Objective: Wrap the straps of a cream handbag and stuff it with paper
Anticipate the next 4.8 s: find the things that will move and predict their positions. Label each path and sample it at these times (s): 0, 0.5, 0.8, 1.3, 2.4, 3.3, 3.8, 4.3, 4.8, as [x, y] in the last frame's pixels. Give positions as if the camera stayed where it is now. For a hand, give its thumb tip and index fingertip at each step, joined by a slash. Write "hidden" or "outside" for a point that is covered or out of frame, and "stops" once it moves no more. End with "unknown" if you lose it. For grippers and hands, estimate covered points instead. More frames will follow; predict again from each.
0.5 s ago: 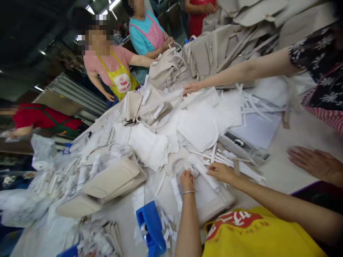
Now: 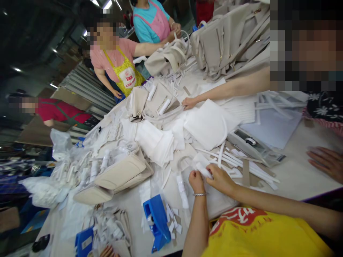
narrow tan strip: [246, 173] [246, 173] [246, 173] [246, 173] [217, 165] hidden hidden hidden hidden
left hand: [199, 171]/[200, 175] [204, 174]/[204, 178] [204, 174]/[207, 177] [207, 172]/[208, 174] [205, 174]/[205, 176] [204, 173]/[204, 175] [204, 172]/[205, 175] [204, 173]/[206, 175] [204, 173]/[207, 179]
right hand: [209, 176]/[208, 172] [208, 177]/[205, 172] [209, 175]/[205, 174] [246, 170]/[233, 166] [221, 167]/[225, 171] [209, 167]/[210, 170] [207, 170]/[207, 172] stops

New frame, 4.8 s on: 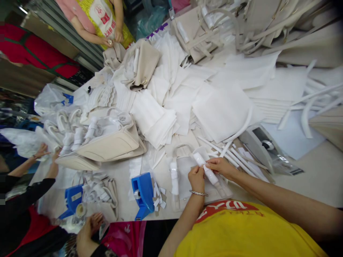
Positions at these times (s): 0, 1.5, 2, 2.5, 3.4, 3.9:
cream flap handbag with straps: [196, 178] [195, 184] [194, 185] [194, 185] stops
left hand: [203, 167]/[205, 173] [201, 171]/[197, 173] [199, 176]/[198, 180] [197, 175]/[203, 182] [199, 176]/[200, 175] [204, 177]/[203, 173]
right hand: [207, 166]/[204, 168] [202, 172]/[206, 173] [201, 172]/[205, 175] [200, 172]/[203, 176] [201, 170]/[207, 177] [205, 171]/[209, 176]

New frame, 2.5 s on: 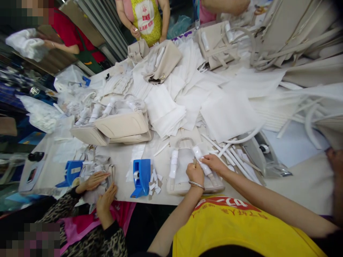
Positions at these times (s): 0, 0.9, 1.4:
left hand: [196, 162]/[200, 169] [199, 164]/[199, 164] [203, 164]/[202, 162]

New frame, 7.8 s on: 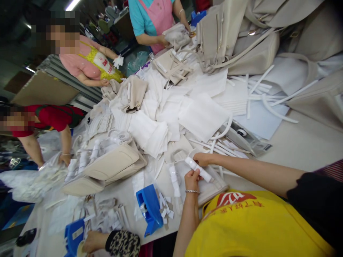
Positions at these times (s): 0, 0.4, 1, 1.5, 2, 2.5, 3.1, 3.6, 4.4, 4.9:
cream flap handbag with straps: [194, 181] [195, 180] [195, 183] [195, 177] [186, 178] [193, 188] [178, 203] [180, 213] [174, 208] [177, 209]
left hand: [199, 170]/[199, 175] [198, 170]/[198, 172] [192, 172]/[192, 177] [176, 194]/[175, 199] unknown
right hand: [199, 168]/[197, 168] [200, 165]/[197, 164] [199, 167]/[202, 172] [212, 173]/[212, 171] [202, 177]/[200, 167] [207, 175]/[208, 159] [201, 178]/[194, 168] [187, 188]/[186, 170] [186, 190]/[179, 191] [190, 188]/[183, 189]

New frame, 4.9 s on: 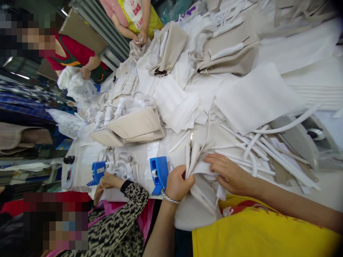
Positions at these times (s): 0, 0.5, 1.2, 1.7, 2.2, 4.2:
cream flap handbag with straps: [197, 189] [196, 182] [197, 180] [220, 192] [224, 172] [236, 161]
left hand: [191, 176]/[187, 180] [195, 172]/[184, 177] [197, 172]/[188, 174] [200, 164]/[192, 165] [251, 161]/[246, 161] [195, 164]/[192, 163]
right hand: [218, 175]/[210, 173] [215, 162]/[204, 163] [213, 155]/[205, 149] [215, 153]/[204, 149] [257, 161]/[244, 162] outside

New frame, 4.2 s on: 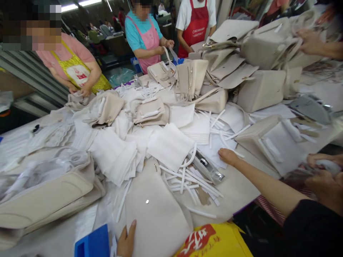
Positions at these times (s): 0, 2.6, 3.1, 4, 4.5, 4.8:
translucent white tissue paper sheet: [221, 148] hidden [201, 149] [144, 213] [144, 211] [150, 208]
left hand: [136, 225]/[134, 223] [227, 157]/[226, 163] [186, 182]/[183, 177] [127, 220]/[127, 230] [127, 213]/[125, 203] [140, 209]/[138, 193]

